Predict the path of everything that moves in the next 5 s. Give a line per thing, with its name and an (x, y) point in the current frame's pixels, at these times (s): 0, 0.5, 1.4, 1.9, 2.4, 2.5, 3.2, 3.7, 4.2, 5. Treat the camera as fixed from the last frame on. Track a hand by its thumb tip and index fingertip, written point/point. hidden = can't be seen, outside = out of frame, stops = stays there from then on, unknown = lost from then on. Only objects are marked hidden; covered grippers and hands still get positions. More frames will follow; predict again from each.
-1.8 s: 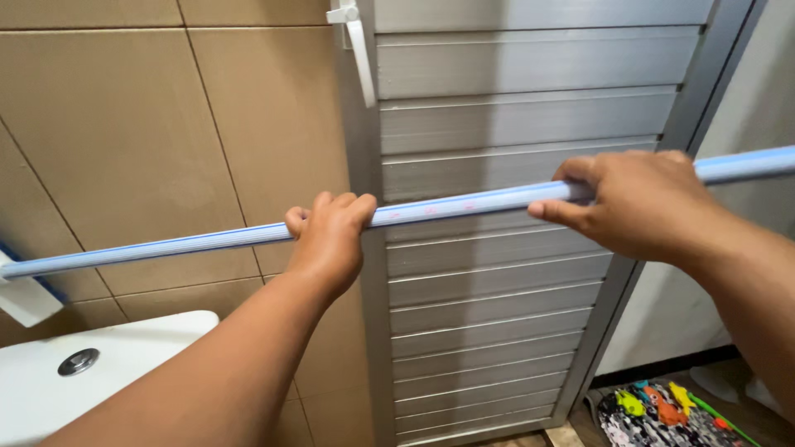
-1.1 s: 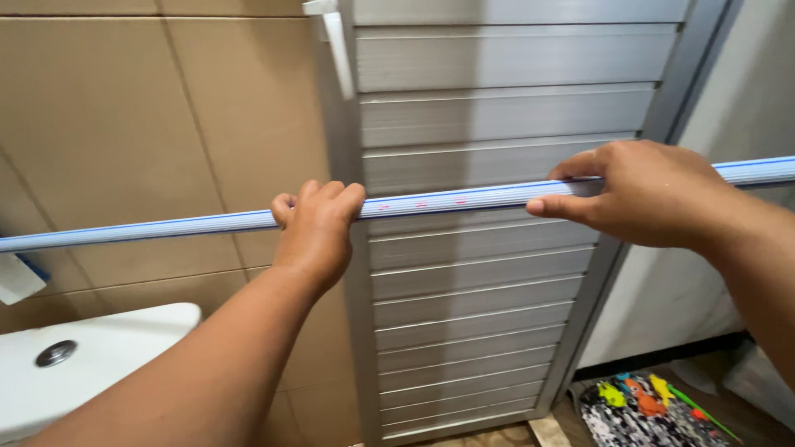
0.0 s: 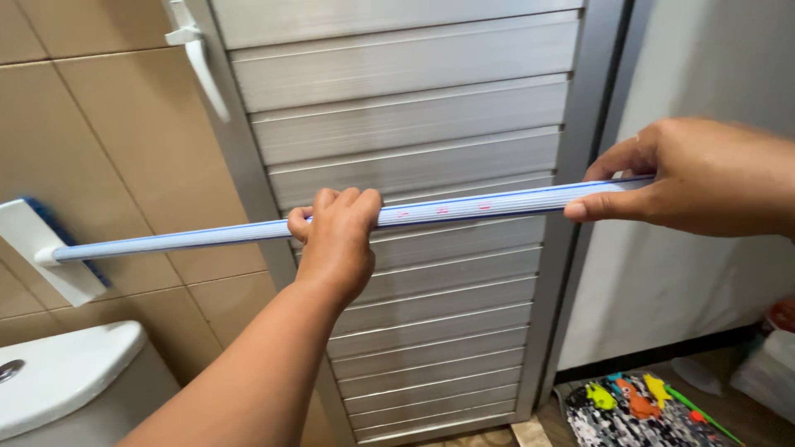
blue long-handled scrub brush: (391, 216) (190, 234) (69, 238) (337, 175) (273, 193) (267, 196) (260, 293) (251, 440) outside outside
left hand: (346, 238)/(373, 225) (172, 262)/(196, 242) (79, 251)/(109, 240) (310, 177)/(330, 186) (256, 189)/(280, 192) (254, 188)/(274, 191) (256, 277)/(271, 270) (256, 393)/(286, 397) outside (41, 338)/(56, 337)
right hand: (575, 221)/(605, 203) (338, 223)/(386, 208) (210, 223)/(251, 206) (562, 163)/(584, 135) (474, 206)/(514, 173) (472, 213)/(514, 181) outside outside outside outside

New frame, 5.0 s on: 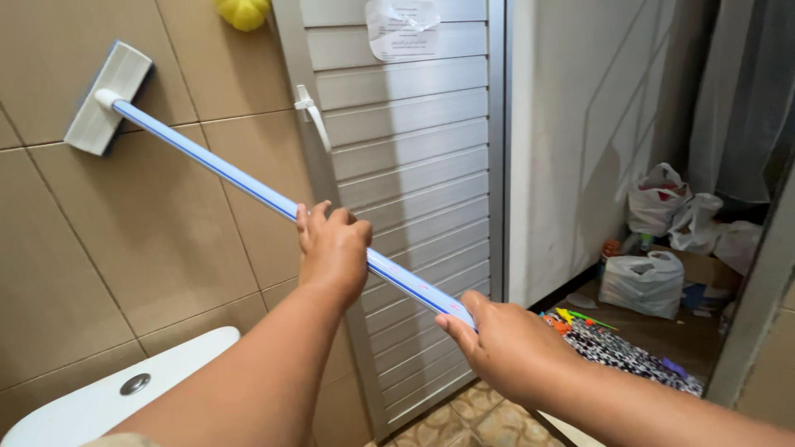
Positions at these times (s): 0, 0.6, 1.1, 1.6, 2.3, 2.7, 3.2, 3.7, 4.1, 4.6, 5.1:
blue long-handled scrub brush: (374, 261) (264, 234) (319, 255) (289, 230) (133, 244) (166, 239) (385, 234) (457, 246) (430, 203) (461, 250) (426, 211)
left hand: (359, 248)/(367, 246) (253, 240)/(253, 217) (316, 268)/(309, 244) (294, 259)/(281, 213) (131, 296)/(119, 233) (157, 287)/(149, 224) (370, 266)/(375, 219) (440, 276)/(448, 232) (413, 235)/(420, 188) (463, 266)/(452, 232) (422, 224)/(416, 189)
right hand: (441, 320)/(473, 330) (313, 277)/(345, 288) (377, 295)/(400, 299) (336, 257)/(358, 257) (172, 266)/(218, 272) (199, 260)/(243, 266) (420, 258)/(441, 271) (485, 267)/(507, 295) (453, 225)/(472, 257) (483, 274)/(509, 304) (450, 236)/(480, 270)

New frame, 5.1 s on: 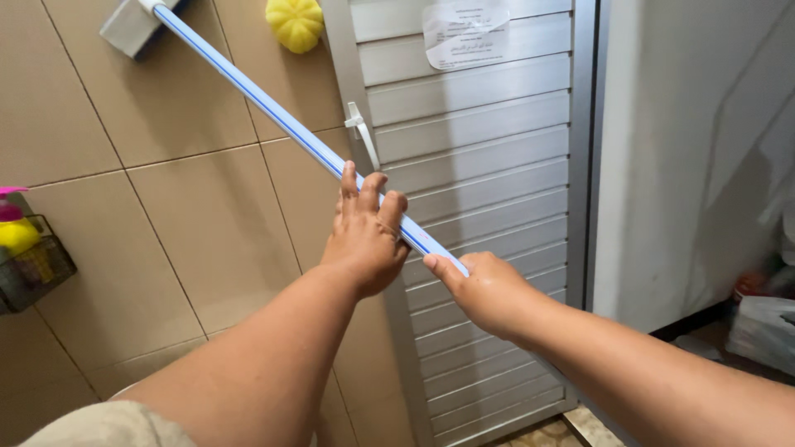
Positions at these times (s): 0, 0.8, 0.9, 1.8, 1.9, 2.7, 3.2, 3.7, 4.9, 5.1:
blue long-handled scrub brush: (409, 230) (334, 210) (362, 226) (475, 244) (460, 245) (507, 227) (421, 234) (318, 254) (441, 248) (430, 221)
left hand: (407, 243)/(402, 204) (322, 198)/(327, 181) (350, 217)/(357, 200) (464, 249)/(461, 237) (451, 251)/(445, 239) (522, 237)/(490, 216) (429, 242)/(406, 216) (334, 262)/(312, 240) (430, 255)/(424, 233) (414, 229)/(416, 203)
right hand: (430, 259)/(465, 302) (365, 268)/(400, 315) (394, 284)/(431, 331) (535, 280)/(586, 307) (517, 278)/(571, 307) (585, 242)/(646, 251) (485, 252)/(558, 275) (372, 267)/(434, 273) (507, 266)/(577, 291) (493, 247)/(559, 288)

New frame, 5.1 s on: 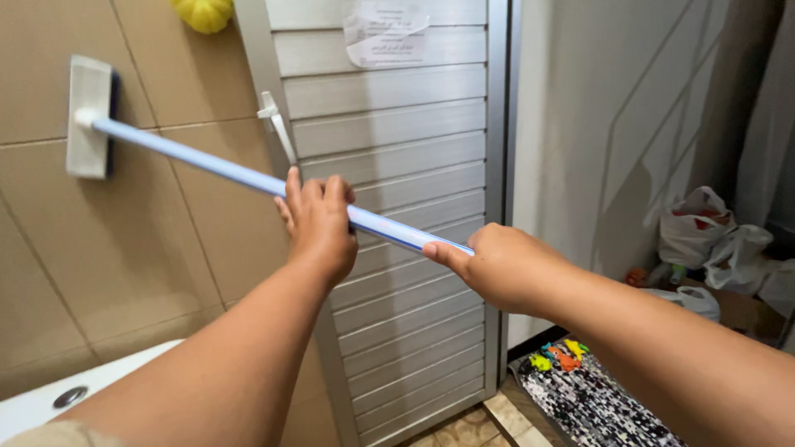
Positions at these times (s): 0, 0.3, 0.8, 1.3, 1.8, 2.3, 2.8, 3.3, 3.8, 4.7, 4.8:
blue long-handled scrub brush: (363, 220) (377, 162) (440, 263) (420, 265) (247, 211) (159, 181) (272, 241) (361, 307) (254, 238) (271, 218) (287, 235)
left hand: (348, 228)/(349, 200) (357, 162)/(371, 147) (421, 251)/(430, 238) (399, 256)/(408, 237) (235, 199)/(247, 189) (149, 170)/(171, 162) (261, 240)/(272, 227) (352, 311)/(352, 289) (239, 238)/(249, 220) (257, 205)/(271, 200) (271, 221)/(286, 216)
right hand: (425, 249)/(490, 290) (438, 195)/(500, 246) (495, 316)/(540, 364) (473, 312)/(521, 351) (296, 269)/(348, 313) (192, 234)/(246, 284) (317, 295)/(359, 339) (409, 355)/(441, 385) (299, 283)/(328, 317) (297, 267)/(323, 311) (317, 287)/(338, 330)

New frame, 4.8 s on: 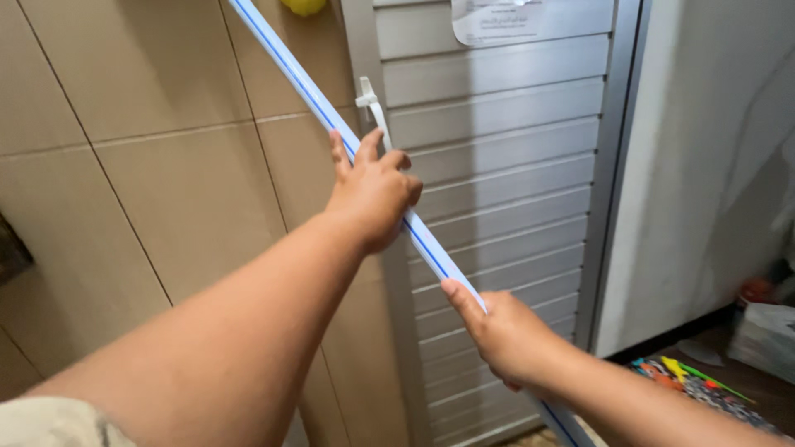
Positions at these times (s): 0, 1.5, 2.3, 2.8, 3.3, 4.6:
blue long-handled scrub brush: (416, 228) (383, 134) (426, 229) (437, 226) (361, 209) (353, 249)
left hand: (397, 211)/(411, 206) (362, 124)/(381, 117) (414, 229)/(424, 220) (426, 232)/(425, 220) (359, 223)/(355, 215) (370, 261)/(356, 255)
right hand: (454, 290)/(479, 342) (414, 173)/(442, 228) (470, 277)/(520, 315) (495, 255)/(556, 285) (398, 218)/(422, 203) (389, 269)/(394, 240)

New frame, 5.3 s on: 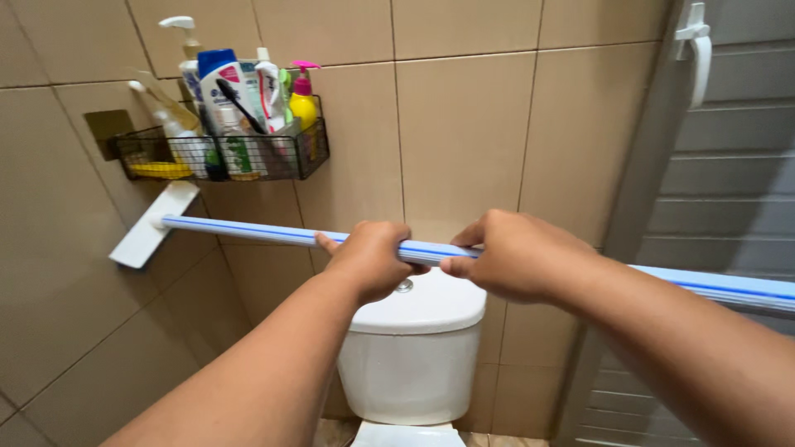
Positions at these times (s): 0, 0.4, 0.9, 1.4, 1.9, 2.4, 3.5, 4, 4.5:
blue long-handled scrub brush: (410, 251) (409, 288) (333, 410) outside outside outside outside (281, 384) hidden
left hand: (428, 269)/(407, 266) (417, 300)/(401, 301) (327, 427)/(319, 416) outside outside outside outside (266, 379)/(260, 379) outside
right hand: (442, 271)/(456, 257) (443, 302)/(451, 304) outside/(361, 423) outside outside outside outside (377, 432)/(381, 365) unknown

